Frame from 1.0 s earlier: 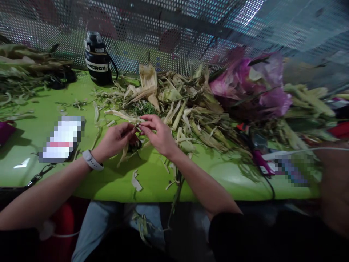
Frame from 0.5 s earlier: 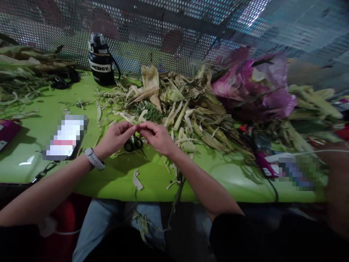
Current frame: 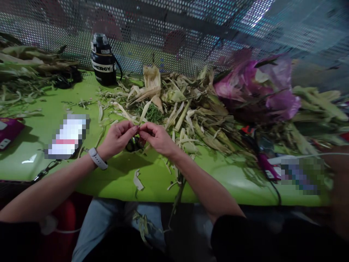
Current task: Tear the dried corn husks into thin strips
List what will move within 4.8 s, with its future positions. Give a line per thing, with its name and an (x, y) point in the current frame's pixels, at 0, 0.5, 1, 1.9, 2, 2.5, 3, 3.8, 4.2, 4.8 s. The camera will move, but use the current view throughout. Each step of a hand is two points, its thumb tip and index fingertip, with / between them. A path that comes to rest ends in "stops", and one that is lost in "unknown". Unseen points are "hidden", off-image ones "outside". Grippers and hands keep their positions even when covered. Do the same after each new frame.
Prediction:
pale interlaced corn husk strips: (137, 124) (135, 125) (136, 122) (130, 127) (129, 127) (128, 126) (135, 126) (136, 124) (134, 125) (140, 126)
left hand: (139, 129)/(134, 136) (137, 122)/(133, 129) (136, 123)/(134, 125) (132, 119)/(128, 123) (130, 117)/(125, 123) (129, 118)/(124, 119) (136, 125)/(134, 121) (139, 127)/(134, 123) (136, 127)/(133, 121) (138, 132)/(143, 127)
right hand: (136, 133)/(136, 134) (138, 132)/(137, 134) (139, 136)/(138, 135) (132, 141)/(137, 142) (133, 138)/(137, 138) (131, 142)/(129, 141) (145, 127)/(144, 127) (139, 127)/(148, 118) (139, 132)/(141, 135) (142, 126)/(144, 128)

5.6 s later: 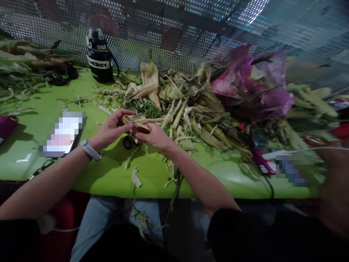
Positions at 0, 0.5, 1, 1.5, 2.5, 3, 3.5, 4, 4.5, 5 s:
pale interlaced corn husk strips: (135, 122) (126, 116) (137, 123) (139, 122) (137, 124) (138, 128) (136, 129) (135, 125) (145, 141) (149, 146)
left hand: (136, 126)/(136, 115) (127, 115)/(121, 111) (137, 126)/(136, 125) (138, 128)/(134, 123) (136, 125)/(130, 122) (139, 131)/(131, 125) (140, 134)/(135, 126) (140, 133)/(138, 130) (147, 147)/(141, 151) (150, 155)/(148, 160)
right hand: (132, 134)/(134, 128) (137, 127)/(136, 124) (147, 119)/(145, 121) (146, 121)/(147, 125) (141, 126)/(142, 131) (138, 130)/(145, 137) (135, 130)/(141, 135) (138, 127)/(141, 123) (138, 129)/(140, 132) (146, 114)/(146, 118)

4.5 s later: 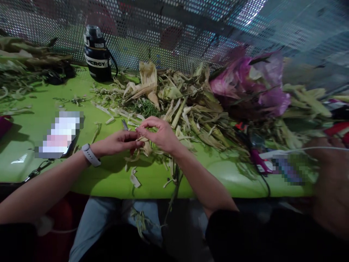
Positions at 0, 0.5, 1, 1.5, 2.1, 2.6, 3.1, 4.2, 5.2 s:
pale interlaced corn husk strips: (143, 142) (147, 146) (137, 130) (135, 123) (129, 119) (127, 121) (128, 120) (141, 136) (138, 125)
left hand: (145, 147)/(140, 151) (149, 156)/(147, 161) (140, 129)/(140, 137) (139, 127)/(138, 135) (135, 121)/(136, 127) (134, 122)/(140, 123) (132, 121)/(132, 126) (145, 136)/(133, 151) (135, 124)/(136, 129)
right hand: (136, 129)/(139, 132) (145, 114)/(145, 118) (141, 125)/(149, 130) (154, 111)/(155, 117) (145, 120)/(147, 123) (127, 138)/(132, 143) (137, 134)/(141, 141) (135, 123)/(132, 128) (137, 128)/(143, 140)

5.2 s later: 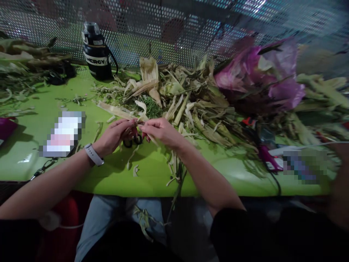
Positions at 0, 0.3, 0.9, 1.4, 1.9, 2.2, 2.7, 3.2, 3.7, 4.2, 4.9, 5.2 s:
pale interlaced corn husk strips: (138, 123) (135, 121) (131, 120) (129, 120) (134, 130) (141, 136) (137, 133) (135, 124) (133, 124) (128, 115) (133, 122) (130, 122)
left hand: (135, 122)/(136, 127) (138, 121)/(134, 133) (136, 121)/(143, 119) (133, 119)/(138, 118) (147, 140)/(144, 143) (150, 146)/(142, 153) (145, 142)/(145, 142) (141, 127)/(135, 137) (138, 128)/(129, 134) (130, 116)/(131, 121) (138, 123)/(143, 119) (134, 120)/(138, 120)
right hand: (137, 126)/(144, 139) (138, 122)/(143, 135) (125, 137)/(127, 144) (124, 144)/(127, 147) (132, 130)/(134, 128) (133, 125)/(137, 134) (138, 129)/(151, 132) (139, 128)/(149, 132) (137, 130)/(145, 141) (149, 114)/(148, 118) (125, 136)/(128, 140) (123, 140)/(131, 147)

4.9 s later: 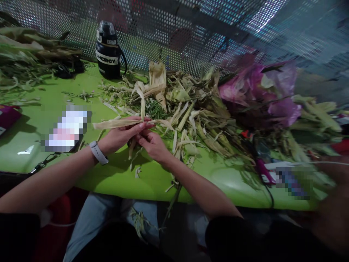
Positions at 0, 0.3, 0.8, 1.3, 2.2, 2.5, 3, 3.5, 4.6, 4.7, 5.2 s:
pale interlaced corn husk strips: (142, 122) (139, 122) (143, 123) (145, 127) (140, 118) (131, 109) (132, 111) (137, 117) (138, 123) (140, 125) (145, 125)
left hand: (148, 124)/(152, 121) (144, 120)/(147, 121) (142, 126)/(144, 130) (147, 126)/(138, 138) (143, 118)/(145, 123) (133, 109)/(137, 111) (138, 115)/(139, 110) (140, 121)/(144, 117) (144, 129)/(142, 125) (144, 133)/(143, 129) (144, 126)/(143, 121)
right hand: (133, 136)/(134, 140) (132, 140)/(137, 147) (151, 125)/(151, 132) (155, 117)/(150, 117) (147, 121)/(147, 125) (154, 117)/(156, 115) (133, 135)/(135, 138) (145, 126)/(147, 128) (142, 129)/(144, 130) (142, 128)/(144, 130) (144, 123)/(146, 127)

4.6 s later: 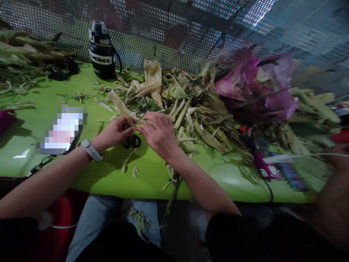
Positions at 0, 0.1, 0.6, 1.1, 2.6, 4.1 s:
pale interlaced corn husk strips: (133, 122) (135, 124) (140, 124) (133, 118) (141, 122) (139, 128)
left hand: (139, 129)/(138, 125) (140, 132)/(138, 129) (139, 126)/(138, 121) (133, 118)/(131, 117) (140, 126)/(132, 122) (141, 135)/(135, 121)
right hand: (137, 129)/(139, 130) (138, 128)/(140, 129) (139, 123)/(142, 126) (142, 128)/(134, 119) (146, 122)/(145, 127) (137, 130)/(144, 131)

